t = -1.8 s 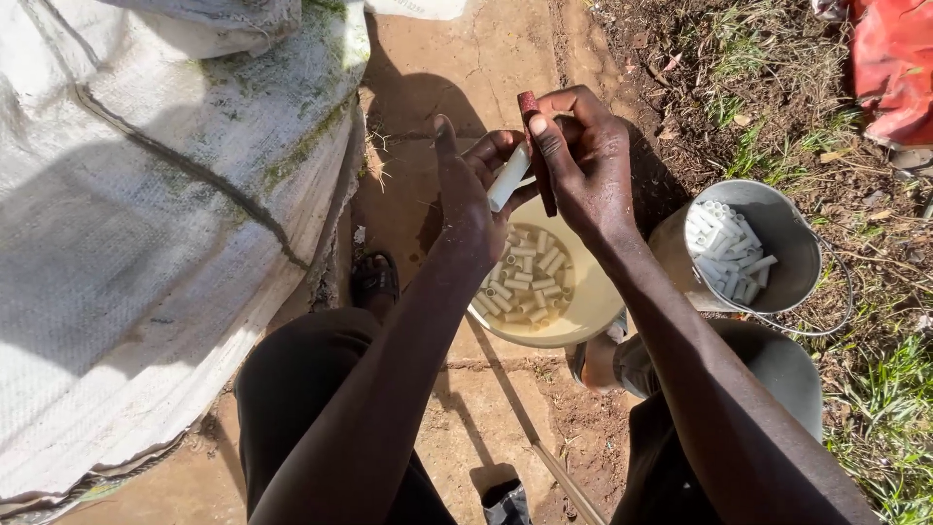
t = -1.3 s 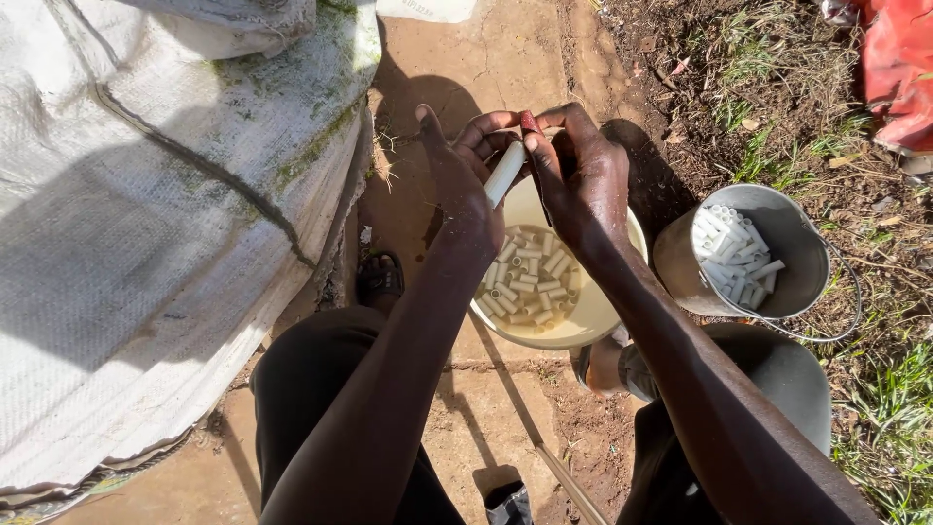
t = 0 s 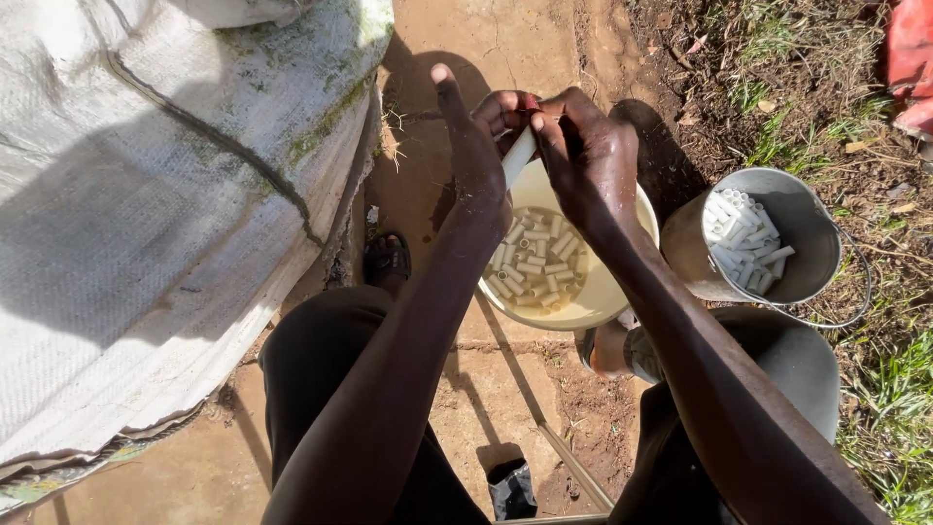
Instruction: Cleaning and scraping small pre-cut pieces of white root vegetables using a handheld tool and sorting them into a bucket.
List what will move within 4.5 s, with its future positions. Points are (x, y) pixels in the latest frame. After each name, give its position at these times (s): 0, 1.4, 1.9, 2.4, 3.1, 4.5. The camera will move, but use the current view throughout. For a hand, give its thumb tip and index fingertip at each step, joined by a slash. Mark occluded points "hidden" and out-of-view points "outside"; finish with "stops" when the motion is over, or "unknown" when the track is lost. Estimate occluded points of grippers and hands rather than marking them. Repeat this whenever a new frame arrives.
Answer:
dark red handheld scraping tool: (534, 122) (566, 138) (555, 141) (580, 142) hidden (560, 145)
small white cylindrical piece: (518, 155) (502, 137) (506, 147) (511, 148) (507, 153) (516, 152)
left hand: (431, 79)/(531, 105) (485, 87)/(522, 93) (491, 99)/(524, 111) (482, 100)/(537, 104) (477, 106)/(527, 113) (487, 101)/(542, 117)
right hand: (539, 113)/(541, 132) (535, 129)/(530, 118) (527, 139)/(520, 135) (530, 140)/(531, 138) (515, 148)/(512, 149) (536, 146)/(532, 139)

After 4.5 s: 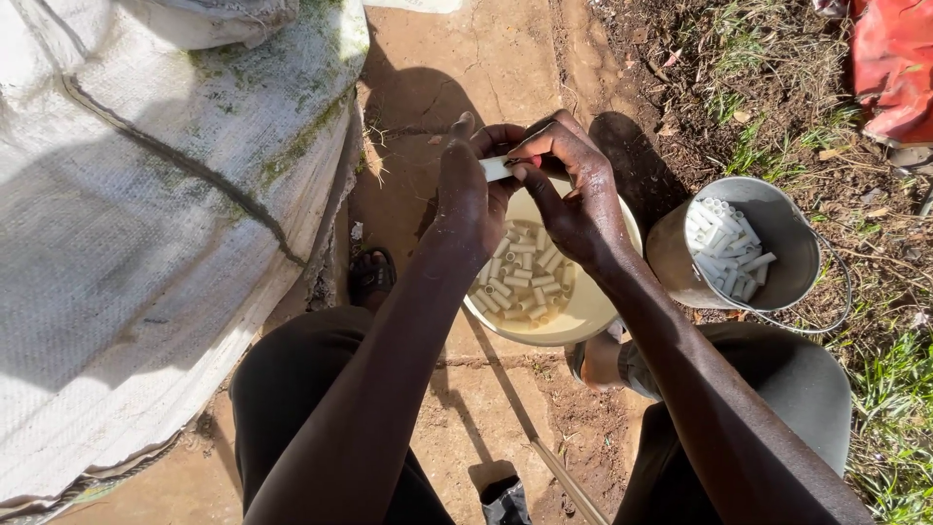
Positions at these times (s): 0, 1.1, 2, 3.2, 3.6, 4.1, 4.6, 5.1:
dark red handheld scraping tool: (539, 162) hidden (544, 140) (541, 184) (522, 157) (507, 154) (512, 174) (536, 167)
left hand: (466, 117)/(522, 133) (463, 138)/(518, 145) (464, 116)/(513, 120) (448, 142)/(509, 132) (443, 148)/(501, 132) (442, 162)/(491, 151) (444, 154)/(495, 145) (433, 127)/(506, 133)
right hand: (515, 163)/(511, 156) (505, 173)/(503, 171) (548, 144)/(547, 136) (536, 120)/(534, 129) (527, 133)/(523, 107) (502, 153)/(495, 139) (511, 155)/(502, 140) (535, 142)/(526, 124)

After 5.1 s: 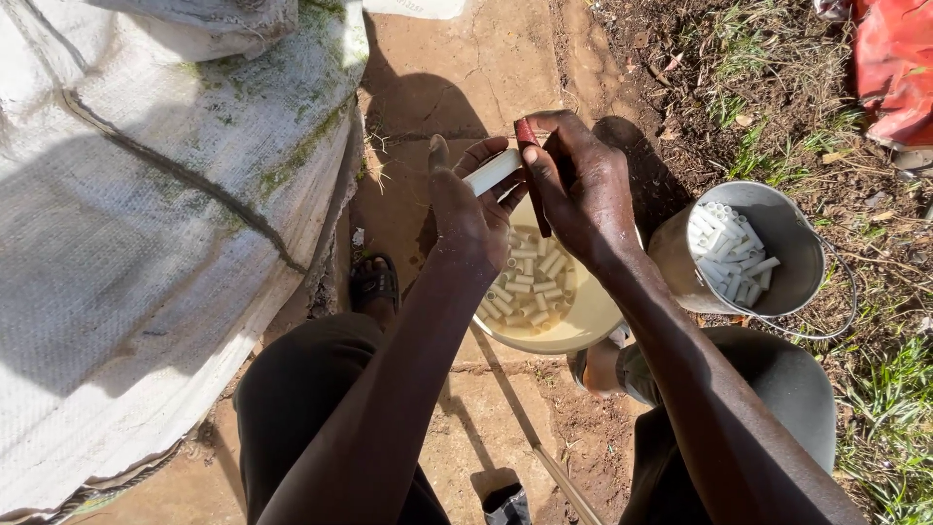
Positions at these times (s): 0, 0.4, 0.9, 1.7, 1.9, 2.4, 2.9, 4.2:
dark red handheld scraping tool: (534, 176) (505, 209) (553, 181) (504, 147) (538, 159) (520, 166) (545, 198) (523, 185)
small white cylindrical piece: (493, 172) (479, 182) (512, 178) (498, 174) (533, 196) (541, 248) hidden (680, 185)
left hand: (430, 136)/(504, 142) (418, 129)/(503, 143) (497, 131)/(526, 141) (487, 130)/(489, 134) (508, 134)/(521, 141) (497, 135)/(508, 153) (527, 164)/(545, 195) (508, 159)/(519, 176)
right hand: (532, 152)/(523, 134) (485, 172)/(468, 160) (547, 154)/(536, 139) (556, 137)/(538, 151) (554, 142)/(527, 160) (520, 218)/(526, 233) (543, 294)/(549, 284) (709, 164)/(681, 165)

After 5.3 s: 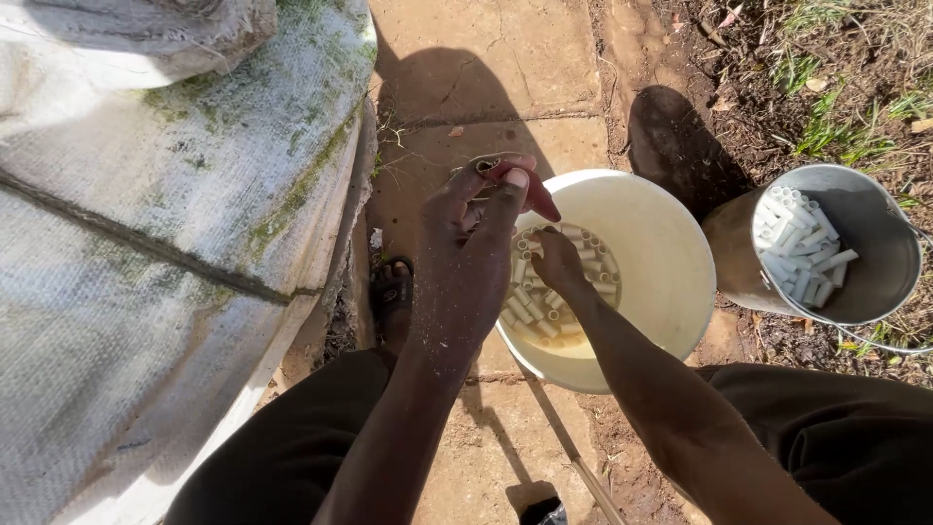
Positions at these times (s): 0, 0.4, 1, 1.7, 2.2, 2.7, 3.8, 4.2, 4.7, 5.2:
dark red handheld scraping tool: (531, 187) (514, 193) (530, 210) (573, 240) (575, 187) (617, 180) (605, 218) (590, 224) hidden hidden
small white cylindrical piece: hidden hidden (534, 285) (580, 217) (566, 216) (549, 207) (539, 197) (529, 212) (517, 215) (517, 221)
left hand: (515, 179)/(536, 164) (497, 177)/(524, 183) (522, 162)/(537, 180) (555, 143)/(584, 171) (557, 170)/(575, 187) (533, 167)/(542, 159) (442, 120)/(556, 168) (444, 132)/(556, 190) (435, 140)/(543, 176) (421, 159)/(532, 190)
right hand: (532, 254)/(530, 239) (531, 307)/(512, 271) (526, 310)/(527, 272) (583, 276)/(568, 174) (601, 257)/(585, 171) (632, 141)/(607, 147) (583, 205)/(559, 210) (553, 228)/(549, 230) (525, 239)/(521, 239) (517, 237)/(513, 237)

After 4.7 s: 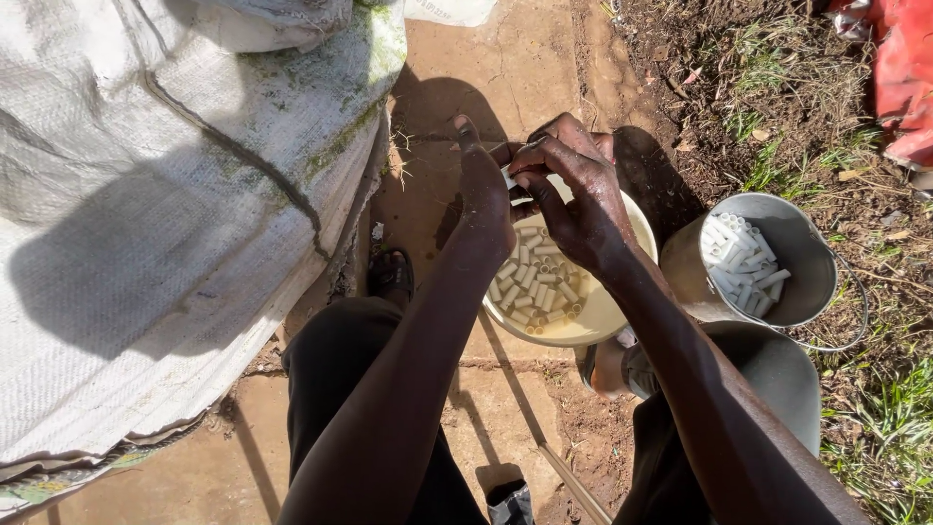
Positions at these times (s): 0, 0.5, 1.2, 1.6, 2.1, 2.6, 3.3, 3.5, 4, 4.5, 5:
dark red handheld scraping tool: hidden hidden hidden hidden (595, 146) (556, 155) (550, 158) (548, 159) (548, 173) (548, 186) (548, 199)
left hand: (455, 117)/(528, 151) (445, 129)/(520, 157) (446, 124)/(523, 158) (448, 137)/(526, 156) (447, 119)/(526, 153) (454, 119)/(529, 162) (451, 124)/(527, 165) (451, 128)/(525, 168) (452, 127)/(525, 165) (446, 133)/(517, 169) (449, 136)/(522, 164)
right hand: (512, 173)/(510, 173) (508, 173)/(505, 174) (525, 158)/(520, 159) (519, 167)/(508, 181) (570, 137)/(564, 133) (533, 157)/(530, 158) (528, 164)/(524, 170) (532, 163)/(528, 168) (537, 159)/(532, 159) (512, 171)/(513, 167) (530, 160)/(529, 166)

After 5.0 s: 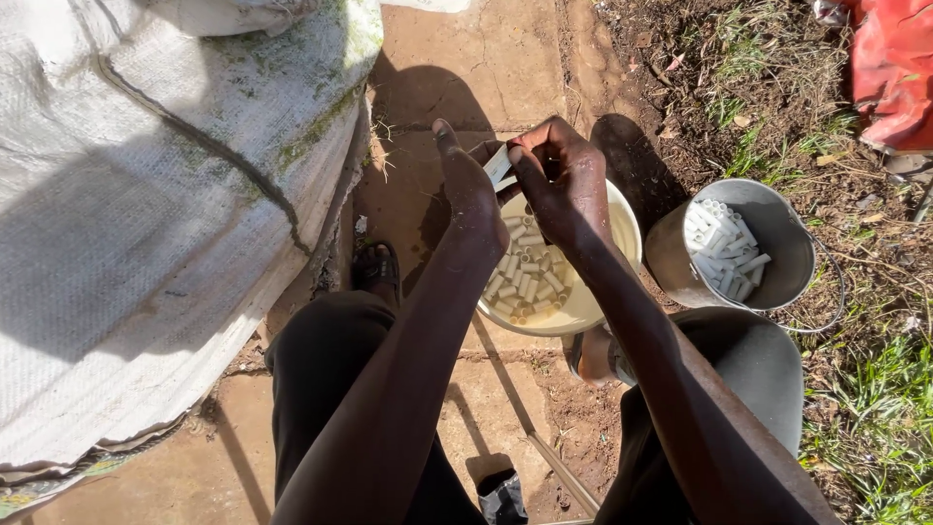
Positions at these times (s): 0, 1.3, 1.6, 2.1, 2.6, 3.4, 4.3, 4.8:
dark red handheld scraping tool: (531, 187) (527, 181) (516, 184) (508, 197) hidden hidden (539, 174) (504, 181)
small white cylindrical piece: (497, 165) (499, 147) (488, 141) (475, 138) (465, 144) (476, 149) stops
left hand: (428, 124)/(504, 151) (492, 114)/(492, 125) (475, 96)/(495, 125) (461, 97)/(502, 127) (450, 101)/(487, 137) (473, 113)/(499, 144) (471, 109)/(504, 140) (462, 101)/(482, 132)
right hand: (511, 148)/(510, 153) (514, 142)/(514, 119) (503, 149)/(504, 134) (492, 164)/(487, 163) (478, 176)/(482, 177) (476, 181)/(475, 183) (536, 120)/(529, 129) (490, 160)/(500, 146)

